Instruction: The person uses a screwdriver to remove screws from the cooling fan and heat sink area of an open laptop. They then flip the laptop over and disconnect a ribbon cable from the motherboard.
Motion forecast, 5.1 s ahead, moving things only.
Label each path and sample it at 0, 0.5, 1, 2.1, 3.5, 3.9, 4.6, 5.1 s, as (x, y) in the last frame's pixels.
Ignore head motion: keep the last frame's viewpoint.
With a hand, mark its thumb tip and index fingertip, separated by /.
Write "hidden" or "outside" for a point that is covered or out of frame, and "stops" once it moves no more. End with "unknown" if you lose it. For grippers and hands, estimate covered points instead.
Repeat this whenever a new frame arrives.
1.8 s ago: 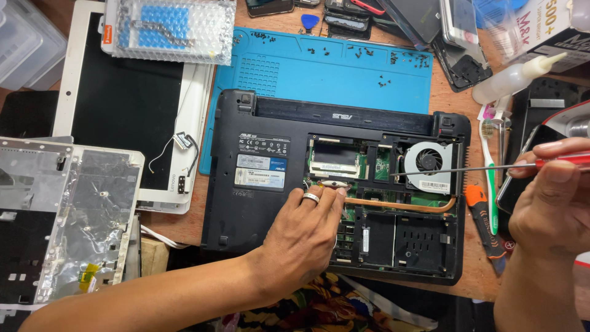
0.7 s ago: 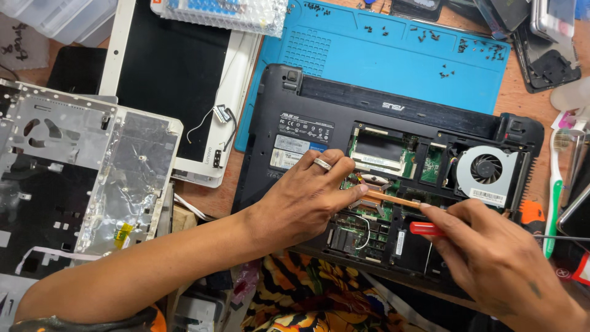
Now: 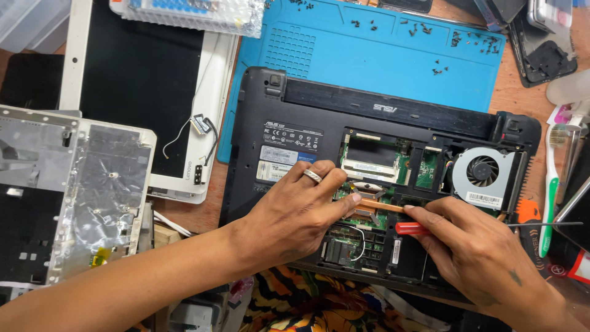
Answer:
red-handled screwdriver: (479, 227) (481, 225) (482, 218) hidden outside (585, 215) (542, 273) (539, 275)
left hand: (334, 209)/(359, 191) (337, 211)/(359, 188) (348, 220)/(360, 190) (342, 224)/(363, 195) (333, 225)/(355, 209) (335, 217)/(356, 203) (339, 217)/(359, 198) (343, 216)/(358, 198)

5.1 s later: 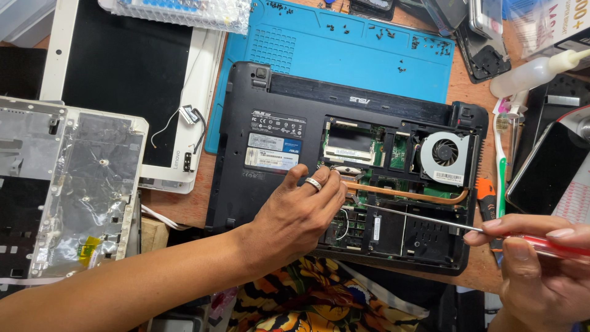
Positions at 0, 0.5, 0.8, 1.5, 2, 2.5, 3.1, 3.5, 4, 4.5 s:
red-handled screwdriver: (498, 233) (496, 232) (492, 235) (446, 256) (442, 241) (427, 241) (431, 229) (442, 230) (451, 244) (431, 225)
right hand: (518, 233)/(510, 230) (514, 230)/(506, 231) (510, 240)/(530, 227) (447, 274)/(458, 247) (416, 231)/(408, 220) (391, 234)/(389, 214) (385, 222)/(393, 210) (383, 218)/(390, 206) (379, 223)/(390, 214) (374, 221)/(381, 208)

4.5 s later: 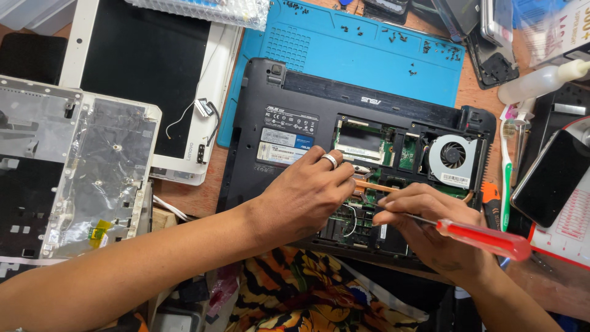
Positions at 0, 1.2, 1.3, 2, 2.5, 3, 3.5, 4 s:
red-handled screwdriver: (442, 226) hidden hidden (449, 231) (449, 234) (438, 244) stops
left hand: (332, 192)/(340, 184) (414, 229)/(423, 223) (417, 231)/(428, 223) (389, 195)/(399, 192) (332, 167)/(347, 162) (337, 166)/(365, 155) (318, 165)/(336, 159) (315, 164)/(335, 155)
right hand: (384, 219)/(392, 206) (456, 247)/(453, 237) (447, 241)/(462, 231) (444, 254)/(487, 223) (467, 274)/(498, 243) (458, 267)/(495, 253) (445, 260)/(485, 246) (441, 258)/(493, 245)

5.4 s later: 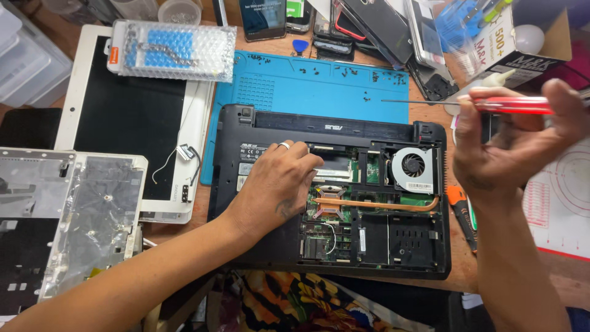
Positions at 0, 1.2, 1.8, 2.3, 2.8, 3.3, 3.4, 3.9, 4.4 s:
red-handled screwdriver: (479, 104) (448, 100) (476, 124) (477, 128) (481, 131) (426, 154) (415, 161) (389, 175) (383, 179)
left hand: (310, 174)/(316, 166) (327, 126)/(331, 114) (366, 119)/(363, 113) (361, 125)/(359, 122) (363, 131)/(357, 130) (329, 175)/(327, 173) (325, 181)/(321, 180) (303, 194)/(316, 183) (303, 198)/(317, 183)
right hand: (468, 113)/(490, 100) (440, 99)/(507, 85) (466, 128)/(555, 116) (469, 135)/(561, 118) (468, 133)/(512, 121) (394, 159)/(414, 150) (384, 164)/(405, 157) (362, 176)/(371, 169) (356, 178)/(363, 173)

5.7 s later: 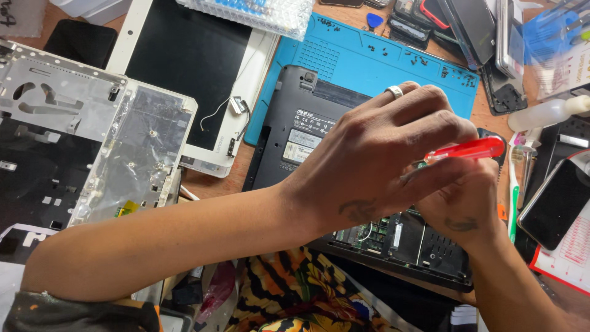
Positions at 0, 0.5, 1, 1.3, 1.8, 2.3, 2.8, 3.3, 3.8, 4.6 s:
red-handled screwdriver: (438, 157) (438, 156) (482, 173) (462, 172) (480, 191) (495, 181) (450, 165) hidden hidden (462, 168)
left hand: (470, 178)/(467, 139) (491, 185)/(492, 127) (479, 195)/(528, 162) (521, 207)/(515, 159) (483, 213)/(514, 182) (506, 211)/(526, 181) (518, 201)/(530, 163) (471, 205)/(525, 180) (500, 206)/(526, 175) (478, 243)/outside
right hand: (405, 170)/(418, 165) (406, 176)/(418, 161) (422, 183)/(431, 178) (418, 175)/(430, 164) (409, 182)/(419, 165) (405, 189)/(416, 160) (406, 189)/(413, 168) (398, 185)/(404, 169) (400, 181)/(409, 170) (412, 180)/(415, 176)

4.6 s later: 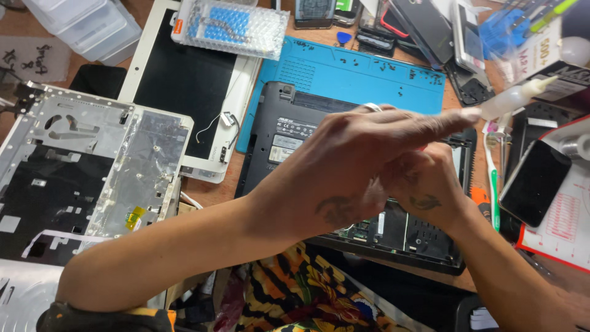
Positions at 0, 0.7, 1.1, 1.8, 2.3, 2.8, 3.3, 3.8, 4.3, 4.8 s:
red-handled screwdriver: (419, 148) (469, 66) (483, 66) (516, 64) (534, 58) (522, 55) (489, 98) (439, 133) (429, 142) (426, 146)
left hand: (407, 195)/(472, 120) (402, 92)/(433, 62) (396, 81)/(406, 67) (402, 98)/(402, 88) (407, 87)/(405, 85) (421, 71)/(420, 71) (404, 123)/(411, 123) (367, 164)/(362, 167) (351, 165)/(361, 166) (353, 172)/(362, 161)
right hand: (378, 165)/(381, 161) (443, 72)/(443, 69) (448, 73)/(450, 72) (466, 73)/(470, 71) (481, 63)/(482, 62) (542, 48)/(521, 61) (502, 95)/(504, 99) (398, 146)/(405, 144) (394, 152)/(400, 150) (391, 153)/(393, 148)

